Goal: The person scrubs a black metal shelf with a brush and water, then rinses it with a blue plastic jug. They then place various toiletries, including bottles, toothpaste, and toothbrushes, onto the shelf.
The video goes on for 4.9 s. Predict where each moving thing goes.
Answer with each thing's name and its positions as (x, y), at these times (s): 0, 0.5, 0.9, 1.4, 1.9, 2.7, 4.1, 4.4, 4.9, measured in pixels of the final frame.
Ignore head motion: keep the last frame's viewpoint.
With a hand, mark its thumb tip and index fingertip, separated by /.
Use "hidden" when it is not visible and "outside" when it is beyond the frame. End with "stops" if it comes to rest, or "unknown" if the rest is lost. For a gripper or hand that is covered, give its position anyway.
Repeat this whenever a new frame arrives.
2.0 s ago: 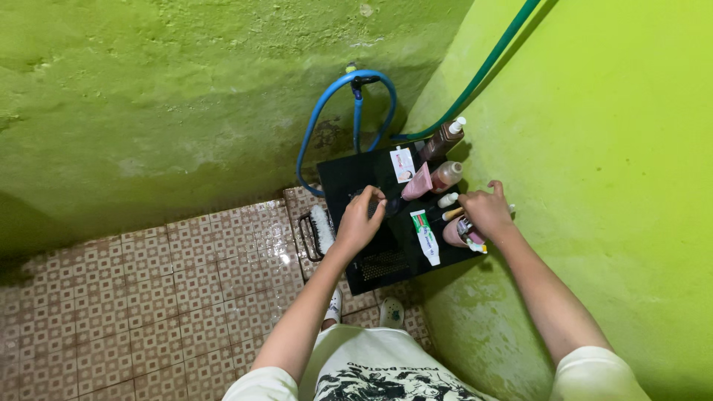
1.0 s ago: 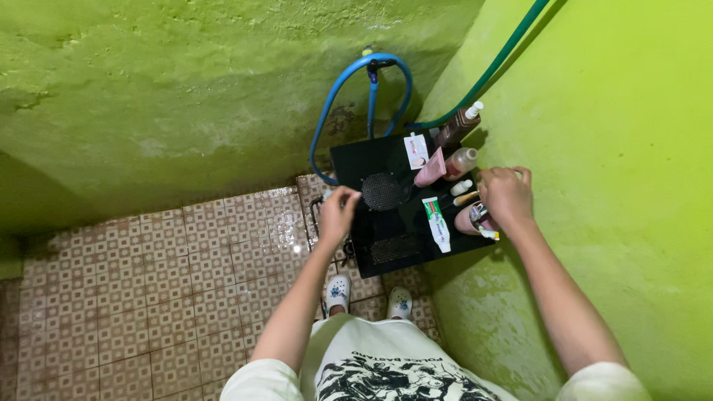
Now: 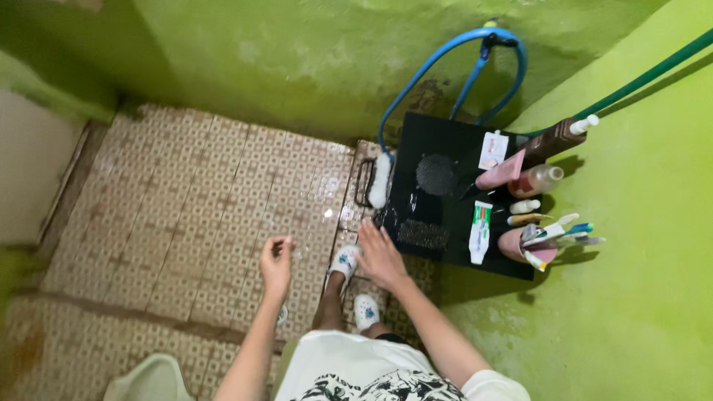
left hand: (290, 241)/(290, 243) (270, 300)/(272, 300) (272, 295)/(272, 294) (273, 299)/(273, 299) (270, 309)/(270, 309) (260, 323)/(261, 323) outside outside outside
right hand: (360, 247)/(370, 221) (392, 215)/(415, 190) (388, 221)/(404, 194) (381, 225)/(395, 198) (362, 238)/(364, 220) (358, 263)/(354, 242) (227, 332)/(221, 325) outside outside

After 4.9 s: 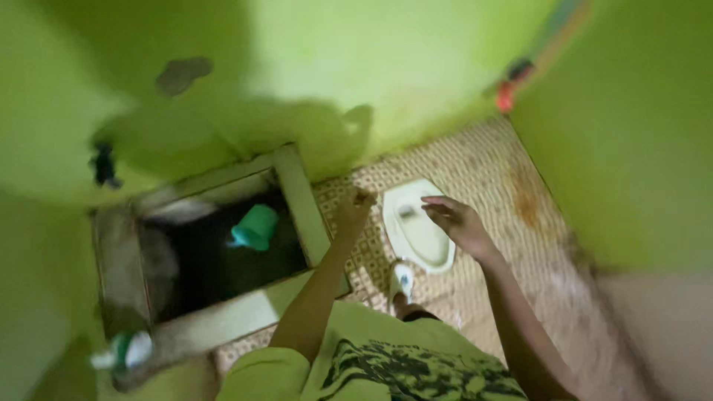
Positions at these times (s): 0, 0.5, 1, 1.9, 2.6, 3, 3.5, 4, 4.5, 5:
turquoise plastic water dipper: (255, 227) (255, 227) (255, 227) (163, 255) (188, 266) (114, 298) outside outside outside outside
green liquid bottle with white cap: (127, 351) (127, 351) (127, 351) (127, 351) outside (105, 395) outside outside outside outside
left hand: (373, 198)/(370, 202) (234, 296)/(239, 302) (221, 295)/(211, 310) (193, 295)/(180, 318) (72, 337)/(40, 391) (186, 331)/(187, 387) outside outside outside outside
right hand: (431, 217)/(426, 204) (256, 240)/(252, 239) (236, 251)/(233, 250) (185, 229)/(188, 227) (233, 239)/(237, 235) (203, 259)/(202, 253) outside outside outside outside

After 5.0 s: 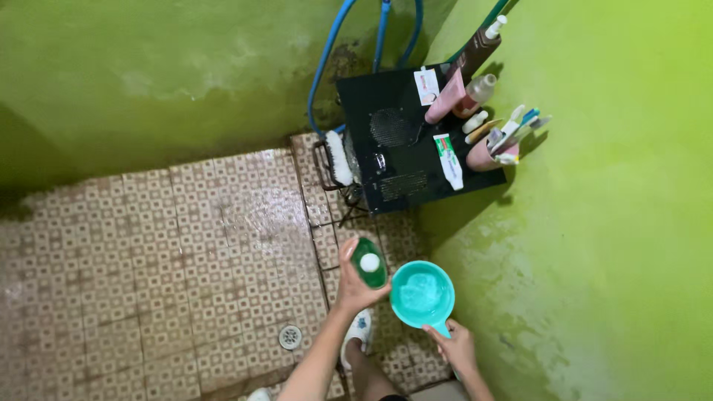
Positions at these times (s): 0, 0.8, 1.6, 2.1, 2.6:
turquoise plastic water dipper: (422, 294) (448, 297) outside outside outside
green liquid bottle with white cap: (369, 264) (397, 188) (433, 190) hidden hidden
left hand: (389, 279)/(355, 238) (407, 216)/(377, 162) outside outside outside
right hand: (427, 326)/(434, 335) (444, 330)/(449, 341) outside outside outside

